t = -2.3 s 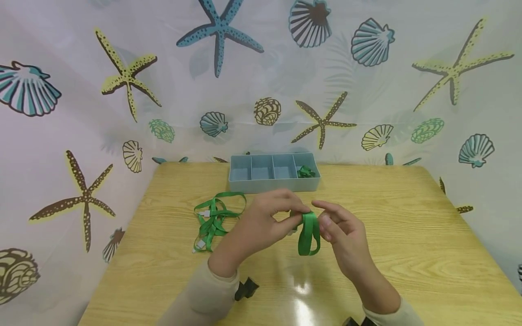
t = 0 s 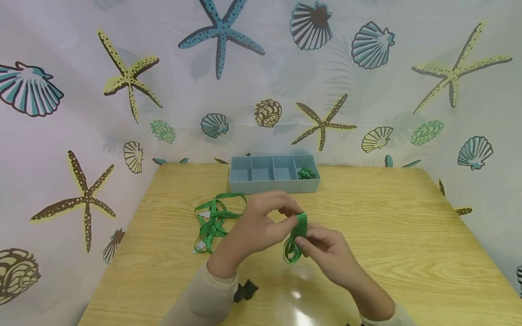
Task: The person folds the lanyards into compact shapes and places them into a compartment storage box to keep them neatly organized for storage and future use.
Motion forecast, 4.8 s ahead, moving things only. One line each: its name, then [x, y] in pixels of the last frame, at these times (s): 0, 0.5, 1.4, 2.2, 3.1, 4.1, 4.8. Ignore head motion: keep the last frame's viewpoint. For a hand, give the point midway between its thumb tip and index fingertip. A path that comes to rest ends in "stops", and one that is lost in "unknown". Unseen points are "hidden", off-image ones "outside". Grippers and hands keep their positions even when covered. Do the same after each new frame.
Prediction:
green lanyard, folded: [296, 238] [295, 236] [305, 226] [308, 230] [308, 230] [305, 238] [301, 239]
left hand: [300, 213] [291, 207] [298, 210] [303, 220] [298, 223] [249, 164] [249, 169]
right hand: [296, 238] [293, 242] [306, 225] [309, 223] [310, 222] [306, 227] [302, 228]

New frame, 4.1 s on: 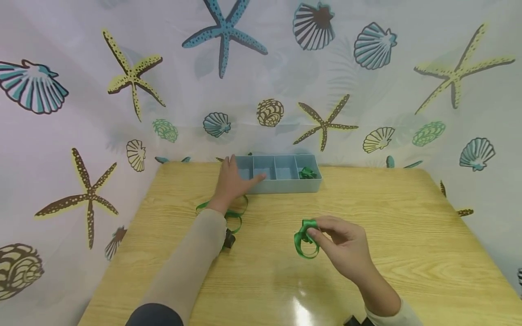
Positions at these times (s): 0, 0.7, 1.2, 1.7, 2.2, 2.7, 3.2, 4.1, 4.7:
green lanyard, folded: [307, 237] [303, 238] [299, 222] [299, 194] [290, 178] [284, 167] [281, 169] stops
right hand: [308, 226] [304, 227] [300, 212] [301, 186] [292, 170] [286, 159] [282, 163] [282, 166] [282, 172]

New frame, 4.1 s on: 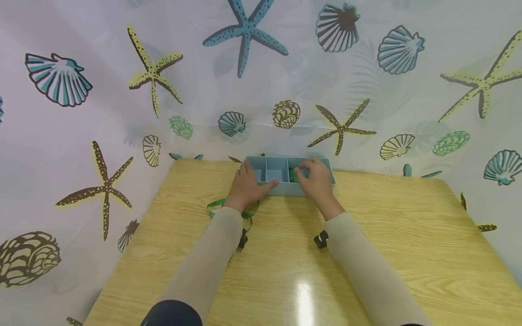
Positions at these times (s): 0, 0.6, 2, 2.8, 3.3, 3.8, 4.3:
green lanyard with white clip: [249, 212] [249, 212] [249, 212] [249, 212] [245, 209] [252, 210] [279, 211]
left hand: [263, 170] [263, 169] [227, 193] [224, 198] [225, 210] [240, 203] [280, 203]
right hand: [296, 168] [296, 175] [311, 197] [314, 201] [312, 202] [307, 204] [291, 202]

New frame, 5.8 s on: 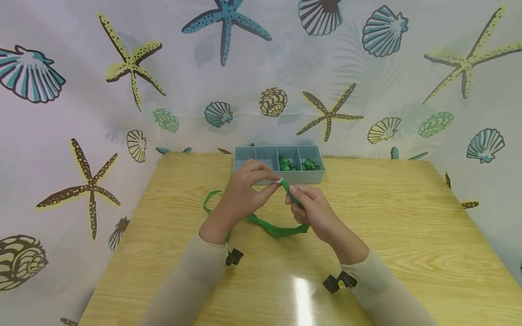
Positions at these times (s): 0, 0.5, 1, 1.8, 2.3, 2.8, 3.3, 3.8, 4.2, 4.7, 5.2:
green lanyard with white clip: [289, 226] [304, 208] [305, 189] [304, 188] [299, 196] [301, 196] [301, 198] [302, 196] [298, 201] [296, 203] [294, 191]
left hand: [281, 182] [265, 166] [248, 155] [245, 154] [244, 155] [244, 154] [242, 153] [242, 153] [242, 154] [241, 154] [234, 152]
right hand: [290, 194] [298, 195] [311, 193] [312, 193] [308, 200] [313, 201] [310, 203] [312, 201] [311, 208] [306, 220] [316, 213]

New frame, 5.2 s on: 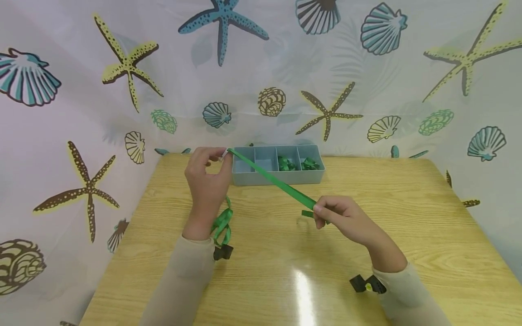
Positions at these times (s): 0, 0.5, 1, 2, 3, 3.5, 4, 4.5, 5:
green lanyard with white clip: [293, 192] [294, 185] [292, 184] [286, 181] [290, 183] [290, 183] [286, 182] [283, 198] [237, 218]
left hand: [232, 153] [232, 155] [228, 155] [209, 153] [214, 157] [214, 157] [211, 155] [223, 159] [242, 166]
right hand: [315, 214] [333, 211] [344, 214] [361, 211] [370, 208] [364, 203] [359, 204] [349, 209] [329, 209]

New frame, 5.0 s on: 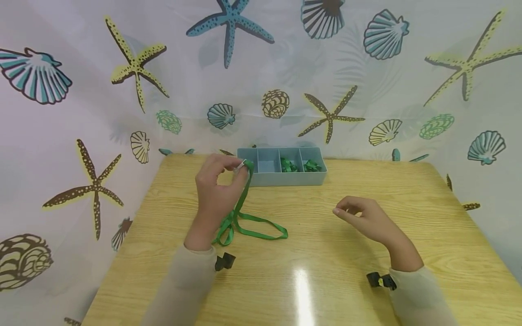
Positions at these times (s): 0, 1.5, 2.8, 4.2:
green lanyard with white clip: [241, 216] [287, 229] [308, 239] [313, 192]
left hand: [247, 166] [287, 187] [277, 183] [252, 168]
right hand: [332, 209] [295, 206] [300, 207] [322, 198]

